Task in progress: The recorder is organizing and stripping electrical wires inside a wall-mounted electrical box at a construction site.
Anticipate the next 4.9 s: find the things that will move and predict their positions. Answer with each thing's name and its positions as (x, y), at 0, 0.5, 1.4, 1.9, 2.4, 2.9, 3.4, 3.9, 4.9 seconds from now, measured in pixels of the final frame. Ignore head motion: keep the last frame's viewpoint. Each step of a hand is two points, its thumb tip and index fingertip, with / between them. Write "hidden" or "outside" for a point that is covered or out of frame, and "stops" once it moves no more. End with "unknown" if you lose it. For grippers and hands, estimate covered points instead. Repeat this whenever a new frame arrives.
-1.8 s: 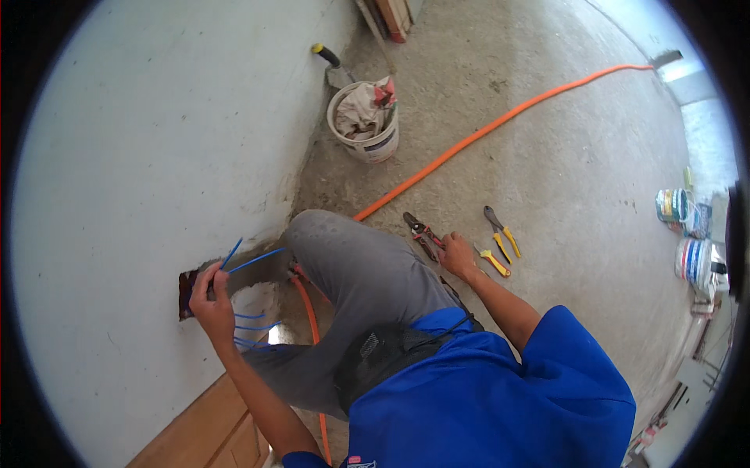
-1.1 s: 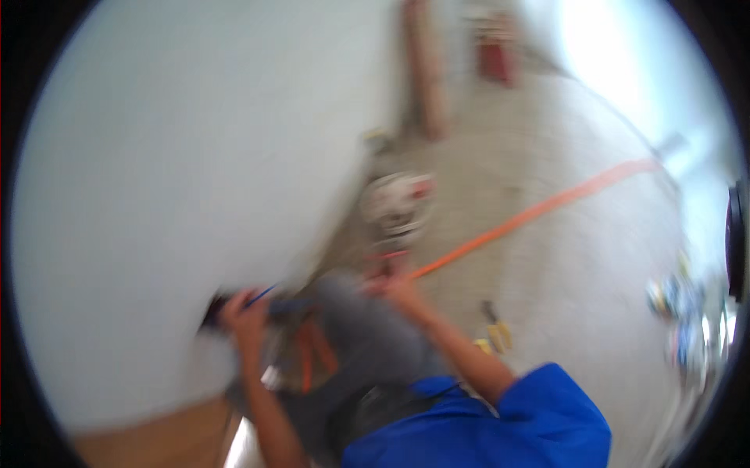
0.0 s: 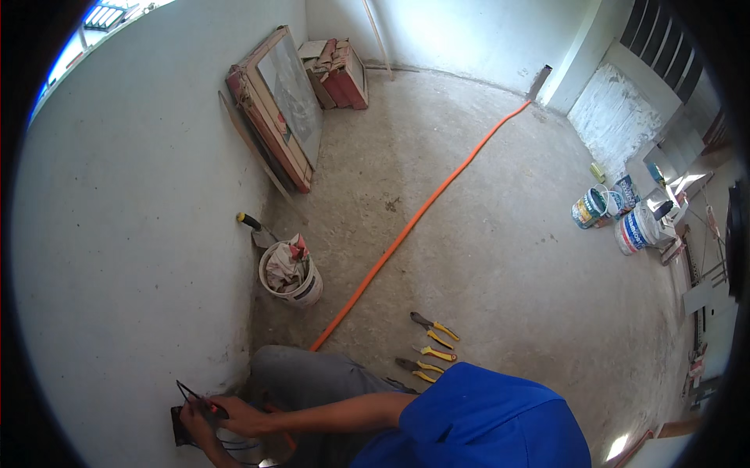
red and black wire stripper: (209, 405) (252, 340) (241, 367) (237, 350) (245, 388) (235, 387) stops
blue electrical wire: (184, 394) (233, 395) (224, 385) (214, 381) stops
left hand: (187, 392)/(200, 401) (226, 404)/(223, 400) (217, 392)/(217, 389) (211, 393)/(211, 394) (205, 391)/(205, 387) stops
right hand: (220, 422)/(205, 401) (243, 359)/(241, 352) (235, 376)/(228, 367) (235, 367)/(229, 354) (257, 407)/(253, 404) (247, 404)/(240, 402) stops

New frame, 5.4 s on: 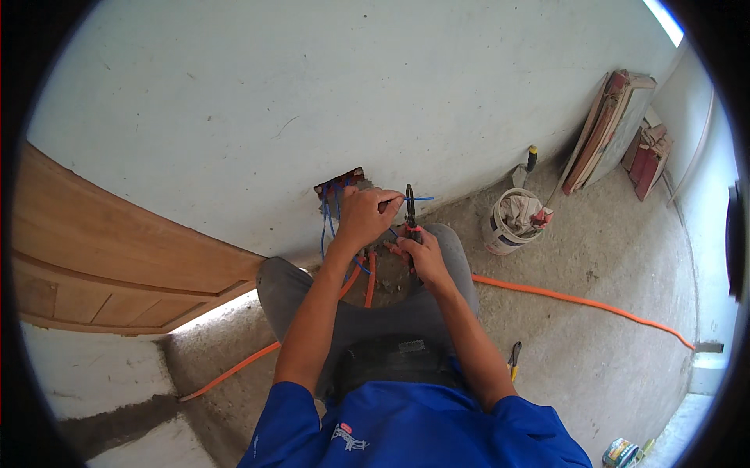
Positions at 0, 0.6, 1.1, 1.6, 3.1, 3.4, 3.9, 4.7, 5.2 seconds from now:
red and black wire stripper: (411, 220) (417, 221) (411, 226) (404, 231) (411, 221) (408, 219) (422, 237) (412, 234) (410, 235)
blue electrical wire: (414, 199) (418, 200) (407, 207) (402, 212) (406, 203) (407, 201) (412, 195) stops
left hand: (400, 201)/(400, 198) (410, 223)/(399, 209) (417, 238)/(388, 224) (406, 235)/(375, 227) (416, 226)/(384, 218) (411, 218)/(378, 214) (397, 206)/(395, 213) (392, 205)/(384, 212) (392, 203)/(386, 208)
right hand: (401, 240)/(401, 240) (407, 242)/(413, 233) (405, 251)/(406, 241) (396, 254)/(400, 242) (406, 236)/(403, 234) (402, 232)/(398, 230) (415, 250)/(421, 240) (406, 247)/(407, 239) (404, 247)/(410, 233)

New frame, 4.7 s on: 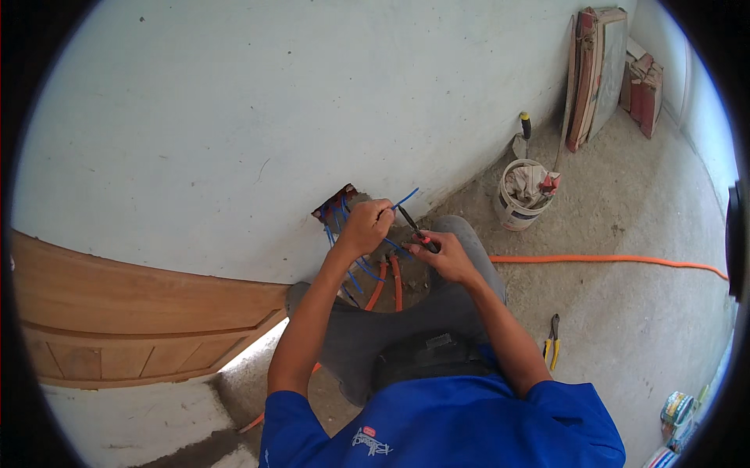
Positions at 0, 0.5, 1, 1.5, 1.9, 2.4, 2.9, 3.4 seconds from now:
red and black wire stripper: (420, 233) (418, 234) (418, 232) (419, 233) (419, 233) (405, 227) (471, 253) (509, 310)
blue electrical wire: (404, 199) (402, 194) (404, 197) (405, 198) (405, 199) (396, 195) (366, 190) (362, 209)
left hand: (390, 211)/(385, 220) (389, 210)/(385, 215) (390, 210)/(389, 215) (393, 209)/(391, 216) (398, 211)/(391, 218) (403, 214)/(371, 218) (357, 201)/(352, 210) (369, 226)/(357, 224)
right hand: (414, 248)/(415, 240) (412, 248)/(417, 233) (414, 247)/(417, 231) (415, 247)/(420, 230) (416, 248)/(418, 236) (404, 243)/(403, 246) (468, 260)/(475, 257) (505, 345)/(515, 342)

